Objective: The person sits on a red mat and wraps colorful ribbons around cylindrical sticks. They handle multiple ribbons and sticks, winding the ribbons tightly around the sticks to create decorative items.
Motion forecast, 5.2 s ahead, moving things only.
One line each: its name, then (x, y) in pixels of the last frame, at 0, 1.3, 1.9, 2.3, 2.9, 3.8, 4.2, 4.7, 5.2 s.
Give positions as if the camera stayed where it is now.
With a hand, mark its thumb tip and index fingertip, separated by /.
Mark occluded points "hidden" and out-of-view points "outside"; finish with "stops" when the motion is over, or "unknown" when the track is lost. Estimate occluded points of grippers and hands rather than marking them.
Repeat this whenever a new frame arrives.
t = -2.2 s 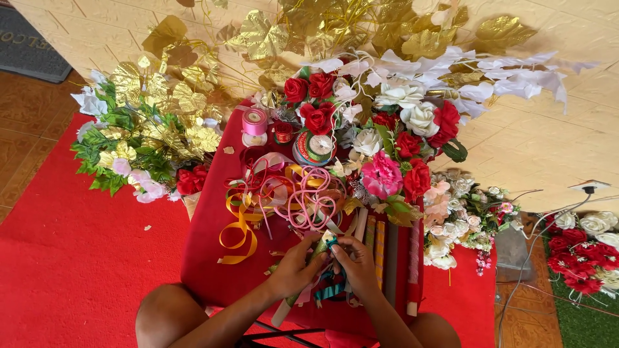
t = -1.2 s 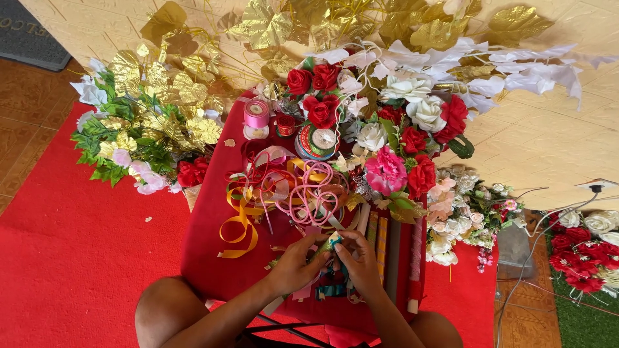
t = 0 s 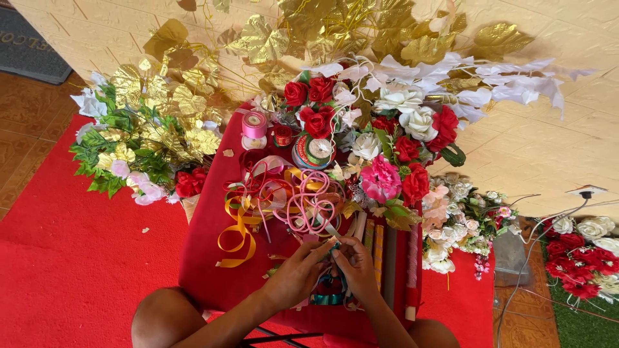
white stick with green glitter band: (311, 267) (313, 261) (317, 258) (313, 261) (305, 259) (299, 261) (296, 260) (303, 268) (306, 261)
shiny teal ribbon: (329, 285) (330, 284) (331, 284) (331, 285) (332, 280) (332, 281) (334, 277) (334, 269) (334, 272)
left hand: (320, 266)/(333, 239) (318, 264)/(334, 239) (320, 261)/(334, 236) (319, 263)/(331, 234) (313, 263)/(333, 238) (315, 260)/(326, 243) (314, 259)/(328, 245) (323, 257)/(318, 238) (321, 256)/(325, 230)
right hand: (335, 250)/(332, 244) (336, 251)/(334, 241) (335, 251)/(332, 242) (335, 253)/(333, 240) (340, 253)/(340, 231) (339, 245)/(332, 237) (343, 245)/(334, 231) (334, 250)/(328, 249) (333, 250)/(328, 251)

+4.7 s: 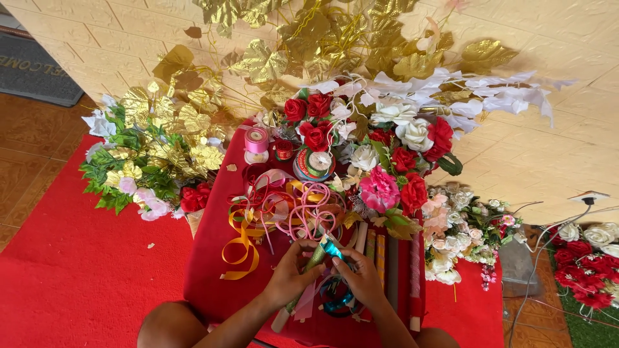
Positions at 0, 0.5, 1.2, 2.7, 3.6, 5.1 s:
left hand: (323, 266)/(319, 248) (321, 265)/(324, 239) (319, 261)/(322, 236) (323, 266)/(327, 255) stops
right hand: (334, 259)/(329, 259) (333, 259)/(329, 261) (336, 259)/(329, 264) (333, 261)/(330, 270) stops

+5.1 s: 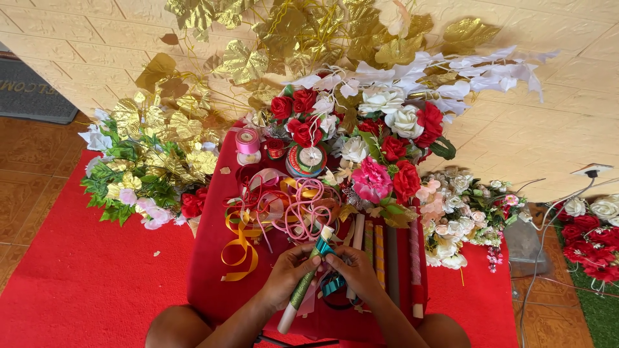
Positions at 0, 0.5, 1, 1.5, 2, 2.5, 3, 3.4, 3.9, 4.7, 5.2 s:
white stick with green glitter band: (306, 280) (306, 280) (309, 277) (313, 279) (321, 270) (312, 283) (316, 289) (316, 291) (317, 290) (329, 260) (327, 253)
shiny teal ribbon: (330, 273) (329, 272) (329, 271) (330, 258) (333, 259) (321, 268) (319, 266) (319, 267) (320, 268) (337, 245) (334, 238)
left hand: (319, 260)/(324, 250) (318, 258)/(324, 249) (319, 260)/(323, 249) (317, 261)/(315, 256) (320, 260)/(320, 257) (321, 259)/(318, 244) (315, 255)/(320, 249) (314, 256)/(322, 251) (313, 255)/(322, 248) (334, 275)/(329, 259) (328, 267)/(330, 259)
right hand: (328, 257)/(328, 266) (327, 257)/(329, 269) (329, 258)/(330, 260) (331, 263)/(335, 265) (335, 258)/(340, 258) (320, 269)/(323, 266) (325, 267)/(322, 264) (324, 270)/(329, 273) (324, 268)/(328, 273) (341, 249)/(344, 255) (339, 243)/(338, 247)

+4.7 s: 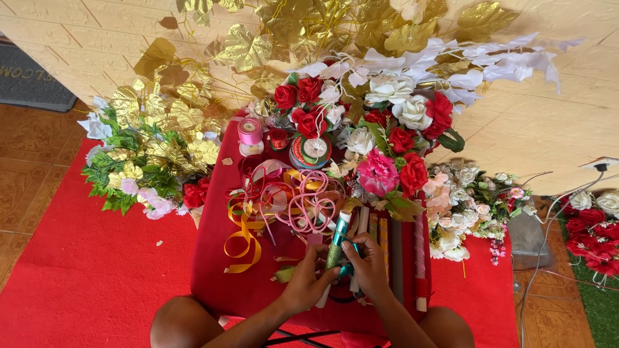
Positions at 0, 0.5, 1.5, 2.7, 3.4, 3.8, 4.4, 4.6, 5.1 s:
white stick with green glitter band: (334, 254) (331, 248) (325, 245) (325, 253) (334, 249) (331, 251) (336, 243) (341, 235) (339, 237)
shiny teal ribbon: (341, 240) (339, 233) (333, 230) (334, 232) (344, 229) (342, 228) (348, 224) stops
left hand: (339, 270)/(333, 253) (333, 262)/(334, 253) (325, 264)/(328, 253) (320, 260)/(334, 255) (325, 269)/(334, 263) (323, 270)/(336, 268) (324, 260)/(344, 264) (339, 278)/(332, 265) (339, 278)/(316, 281)
right hand: (346, 244)/(348, 250) (344, 238)/(343, 242) (339, 236)/(340, 242) (338, 244)/(341, 247) (348, 243)/(346, 241) (346, 242)/(343, 239) (349, 237)/(352, 239) (353, 234)/(353, 234) (347, 242)/(349, 244)

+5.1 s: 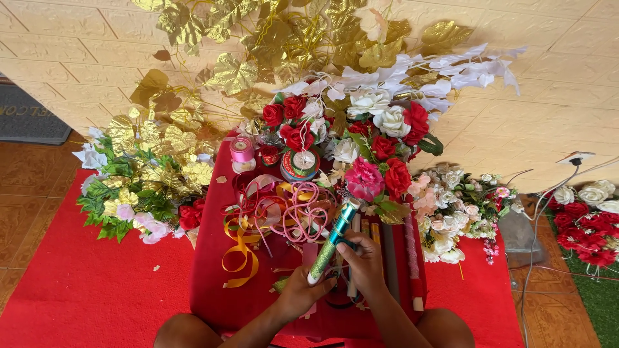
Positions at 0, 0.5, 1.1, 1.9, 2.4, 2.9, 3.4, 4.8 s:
white stick with green glitter band: (333, 242) (332, 244) (331, 246) (339, 242) (342, 233) (341, 236) (341, 247) (338, 248)
shiny teal ribbon: (341, 228) (340, 230) (339, 231) (346, 228) (351, 218) (349, 221) (352, 227) (345, 233)
left hand: (336, 282)/(314, 287) (335, 295)/(314, 295) (331, 304)/(312, 298) (335, 289)/(337, 272) (329, 272)/(330, 275) (327, 278)/(327, 286) (322, 287)/(322, 302) (319, 275)/(330, 291)
right hand: (340, 246)/(343, 248) (346, 250)/(343, 247) (340, 250)/(338, 251) (348, 248)/(351, 246) (350, 240)/(352, 239) (353, 242)/(354, 239) (351, 250)/(348, 246) (344, 254)/(346, 251)

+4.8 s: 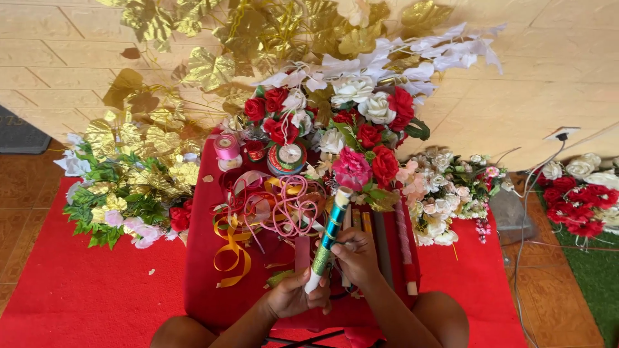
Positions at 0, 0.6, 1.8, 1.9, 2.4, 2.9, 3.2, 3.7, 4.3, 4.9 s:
white stick with green glitter band: (328, 241) (304, 251) (287, 242) (288, 243) (287, 244) (287, 245) (286, 245) (284, 242) stops
shiny teal ribbon: (334, 225) (295, 241) (271, 235) (272, 236) (270, 236) (270, 236) (265, 237) (265, 235) (266, 232) (262, 235)
left hand: (310, 270)/(322, 284) (310, 257)/(310, 242) (292, 248)/(290, 239) (293, 247)/(290, 236) (295, 246)/(293, 232) (295, 247)/(293, 232) (291, 249)/(289, 227) (290, 247)/(292, 223) (291, 244)/(288, 228) (289, 241)/(284, 230)
right hand: (334, 247)/(336, 244) (308, 260)/(311, 253) (316, 256)/(319, 270) (315, 258)/(313, 267) (312, 263)/(312, 246) (311, 261)/(315, 246) (328, 254)/(328, 275) (322, 260)/(312, 256) (314, 262)/(317, 248) (307, 265)/(314, 250)

